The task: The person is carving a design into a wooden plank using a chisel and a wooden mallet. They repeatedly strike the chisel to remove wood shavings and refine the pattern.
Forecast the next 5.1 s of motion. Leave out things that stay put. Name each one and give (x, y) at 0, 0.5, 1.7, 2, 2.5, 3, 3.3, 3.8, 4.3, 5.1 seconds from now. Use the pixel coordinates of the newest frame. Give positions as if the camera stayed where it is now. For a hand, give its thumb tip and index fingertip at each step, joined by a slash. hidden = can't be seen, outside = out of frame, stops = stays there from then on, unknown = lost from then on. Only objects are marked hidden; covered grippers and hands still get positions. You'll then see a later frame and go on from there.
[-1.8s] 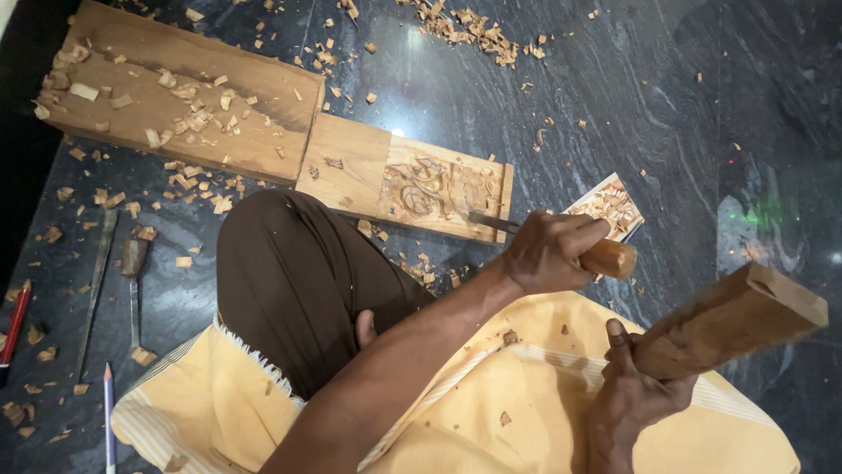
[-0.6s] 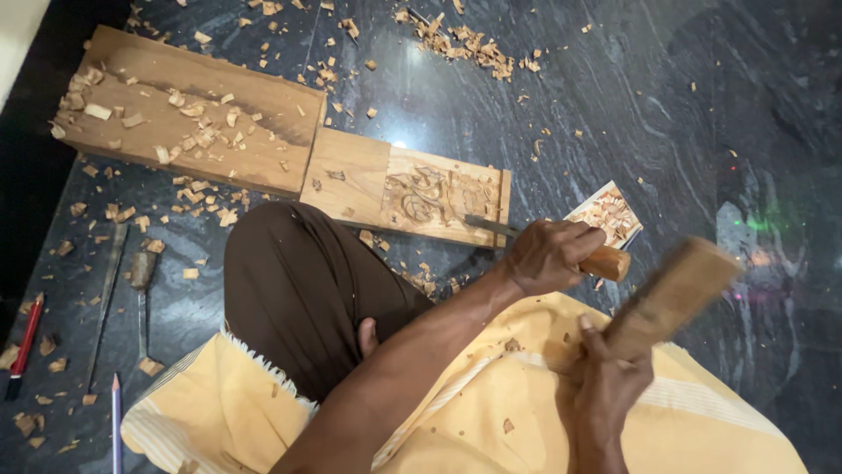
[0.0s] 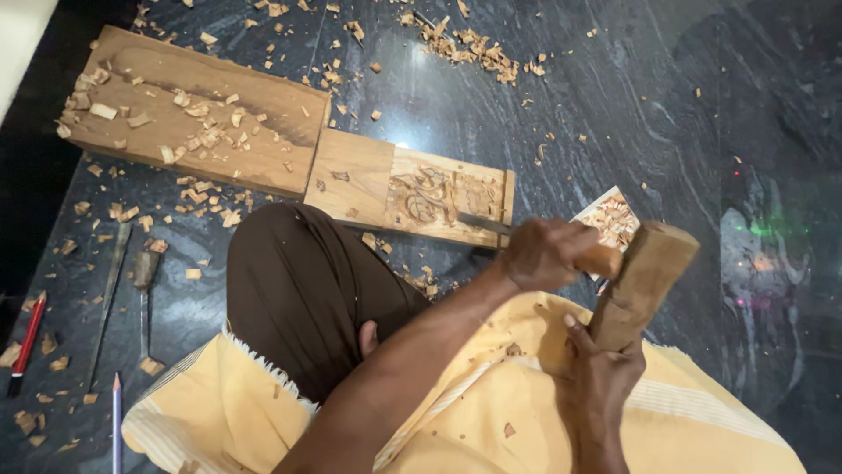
wooden-handled chisel: (545, 242) (552, 245) (543, 231) (541, 225) (460, 83) (398, 151) (410, 157) (425, 169) (443, 173) (462, 175)
wooden block mallet: (638, 292) (697, 314) (686, 275) (648, 253) (695, 294) (698, 302) (703, 307) (696, 300) (687, 299) (702, 286)
left hand: (580, 252)/(592, 241) (586, 253)/(592, 245) (576, 241)/(580, 224) (572, 229)/(574, 213) (508, 72)/(497, 46) (431, 126)/(409, 106) (440, 142)/(422, 119) (462, 155)/(446, 144) (479, 164)/(466, 154) (506, 174)/(493, 166)
right hand: (575, 324)/(600, 321) (606, 321)/(627, 335) (597, 289)/(631, 292) (618, 283)/(670, 272) (614, 307)/(638, 315) (617, 310)/(635, 318) (623, 314)/(637, 321) (613, 310)/(628, 319) (606, 313)/(626, 322) (612, 304)/(644, 305)

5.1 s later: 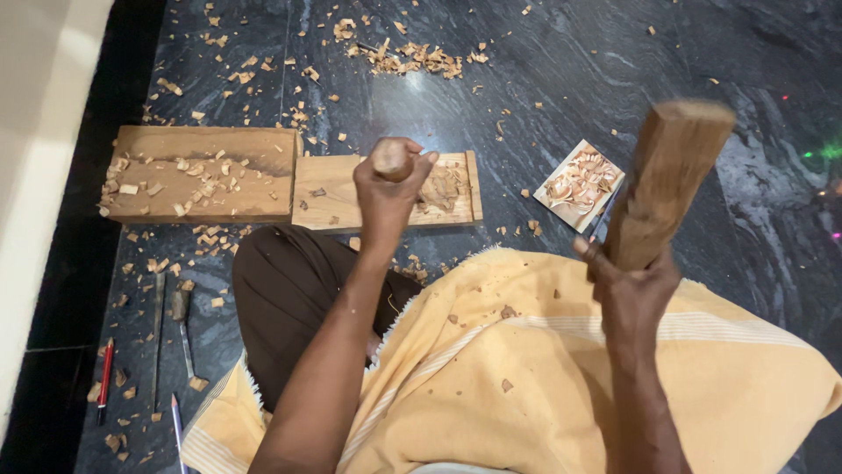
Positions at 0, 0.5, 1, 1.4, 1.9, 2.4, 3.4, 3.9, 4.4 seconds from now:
wooden-handled chisel: (393, 169) (407, 168) (417, 175) (422, 191) (328, 159) (352, 142) (385, 199) (401, 208) (433, 171)
wooden block mallet: (662, 191) (469, 74) (503, 65) (459, 165) (511, 137) (493, 183) (593, 211) (600, 189) (728, 105)
carved wooden plank: (387, 191) (387, 191) (387, 191) (387, 191) (390, 191) (397, 213) (414, 219) stops
left hand: (431, 154)/(418, 151) (439, 163)/(429, 160) (450, 170)/(434, 172) (454, 171)/(438, 174) (343, 128)/(320, 125) (375, 116)/(353, 108) (404, 179)/(398, 176) (428, 195)/(430, 187) (459, 168)/(457, 171)
right hand: (579, 238)/(616, 231) (527, 130)/(561, 101) (528, 135)/(530, 120) (539, 168)/(537, 158) (483, 184)/(514, 163) (475, 229)/(501, 206) (546, 264)/(573, 258) (547, 248)/(577, 233) (653, 81)/(705, 57)

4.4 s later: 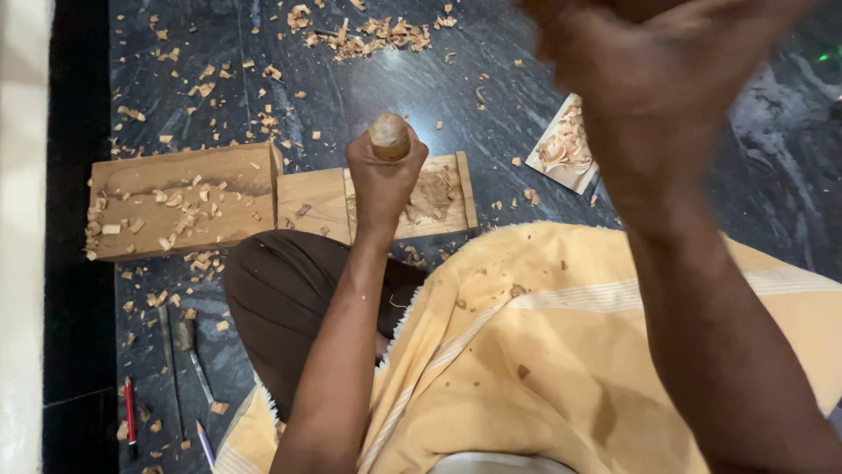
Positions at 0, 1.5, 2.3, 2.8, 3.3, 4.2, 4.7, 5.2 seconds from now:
wooden-handled chisel: (389, 146) (362, 164) (377, 149) (368, 149) (373, 158) (367, 147) (355, 141) (378, 132)
wooden block mallet: (638, 11) (582, 162) (641, 28) (471, 18) (437, 63) (576, 115) (349, 51) (439, 17)
left hand: (415, 138)/(413, 142) (387, 144)/(383, 140) (403, 133)/(402, 133) (397, 136)/(396, 137) (393, 141)/(385, 135) (393, 123)/(387, 122) (379, 120)/(369, 120) (403, 114)/(401, 117)
right hand: (550, 0)/outside (554, 221)/(591, 203) (533, 65)/(584, 50) (439, 41)/(448, 36) (504, 119)/(523, 78) (552, 185)/(599, 170) (454, 30)/(435, 14) (478, 39)/(468, 13)

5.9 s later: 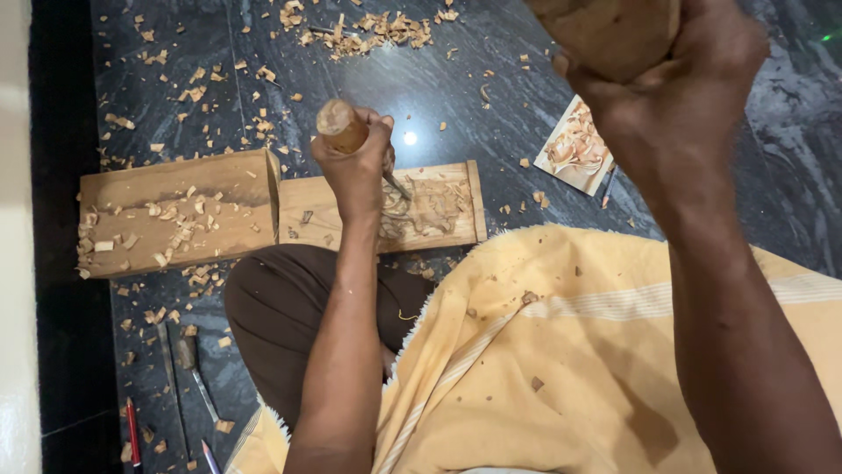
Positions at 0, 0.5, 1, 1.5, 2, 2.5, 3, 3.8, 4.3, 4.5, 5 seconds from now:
wooden-handled chisel: (357, 145) (378, 135) (395, 134) (396, 131) (377, 145) (377, 141) (379, 153) (403, 153) (400, 156) (406, 162) (392, 159)
wooden block mallet: (612, 33) (614, 29) (597, 33) (472, 31) (383, 73) (473, 26) (507, 46) (418, 105) (495, 61) (434, 123) (472, 113)
left hand: (386, 118)/(378, 122) (406, 116)/(402, 120) (427, 119)/(420, 126) (424, 115)/(417, 123) (408, 121)/(400, 120) (406, 125)/(399, 127) (410, 142)/(405, 139) (431, 138)/(423, 140) (429, 140)/(427, 144) (435, 144)/(433, 146) (417, 142)/(404, 155)
right hand: (570, 66)/(613, 8) (568, 65)/(611, 31) (548, 64)/(596, 29) (532, 64)/(543, 31) (492, 56)/(476, 30) (540, 61)/(559, 2) (556, 99)/(579, 39) (513, 111)/(514, 92) (545, 107)/(580, 80) (533, 128)/(530, 107) (538, 168)/(554, 136)

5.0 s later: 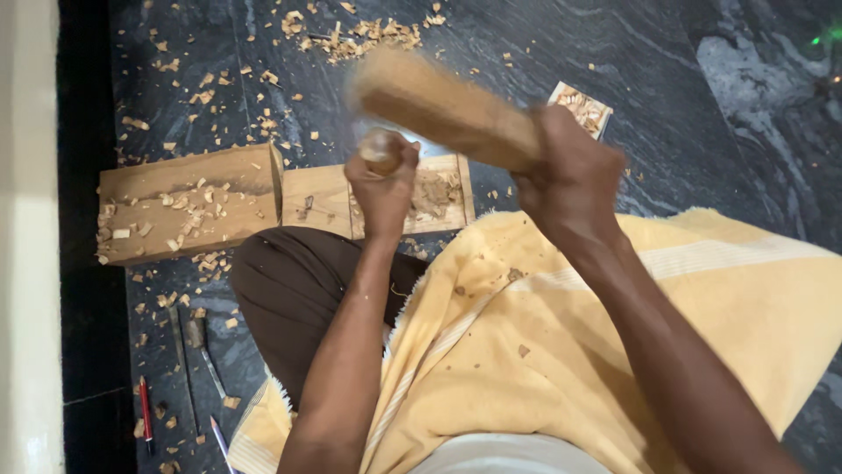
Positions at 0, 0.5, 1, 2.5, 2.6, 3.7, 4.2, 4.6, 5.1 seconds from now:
wooden-handled chisel: (383, 158) (439, 87) (497, 175) (488, 166) (485, 165) (469, 153) (463, 149) (463, 139) (488, 152)
wooden block mallet: (458, 112) (636, 165) (643, 149) (610, 140) (630, 129) (553, 78) (532, 87) (614, 90) (641, 116)
left hand: (407, 142)/(395, 154) (487, 78)/(453, 55) (542, 166)/(527, 151) (523, 158)/(515, 143) (521, 156)/(510, 143) (502, 130)/(491, 114) (490, 130)/(480, 103) (497, 133)/(478, 100) (537, 134)/(510, 118)
right hand: (519, 164)/(532, 132) (572, 229)/(595, 225) (584, 213)/(607, 203) (561, 198)/(592, 179) (560, 194)/(590, 176) (550, 142)/(564, 97) (561, 104)/(573, 77) (569, 169)/(593, 138) (592, 189)/(614, 180)

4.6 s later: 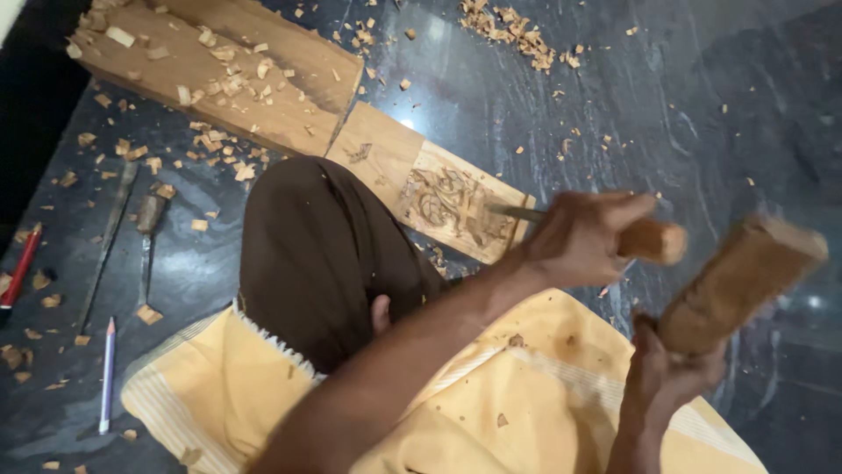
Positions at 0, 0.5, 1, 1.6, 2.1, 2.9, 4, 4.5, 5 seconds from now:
wooden-handled chisel: (589, 228) (574, 240) (577, 212) (571, 228) (569, 223) (596, 226) (581, 220) (574, 239) (573, 219)
wooden block mallet: (733, 290) (711, 310) (717, 306) (700, 253) (695, 234) (727, 299) (710, 299) (749, 303) (695, 253)
left hand: (625, 249)/(642, 214) (631, 263)/(621, 232) (627, 215)/(621, 198) (608, 234)/(612, 220) (613, 224)/(613, 207) (669, 251)/(639, 231) (650, 233)/(625, 213) (628, 256)/(611, 243) (628, 228)/(612, 213)
right hand: (638, 314)/(678, 306) (623, 331)/(647, 338) (631, 331)/(664, 326) (650, 290)/(679, 286) (686, 274)/(709, 260) (638, 320)/(673, 311) (623, 323)/(647, 327) (642, 317)/(673, 320) (657, 287)/(686, 288)

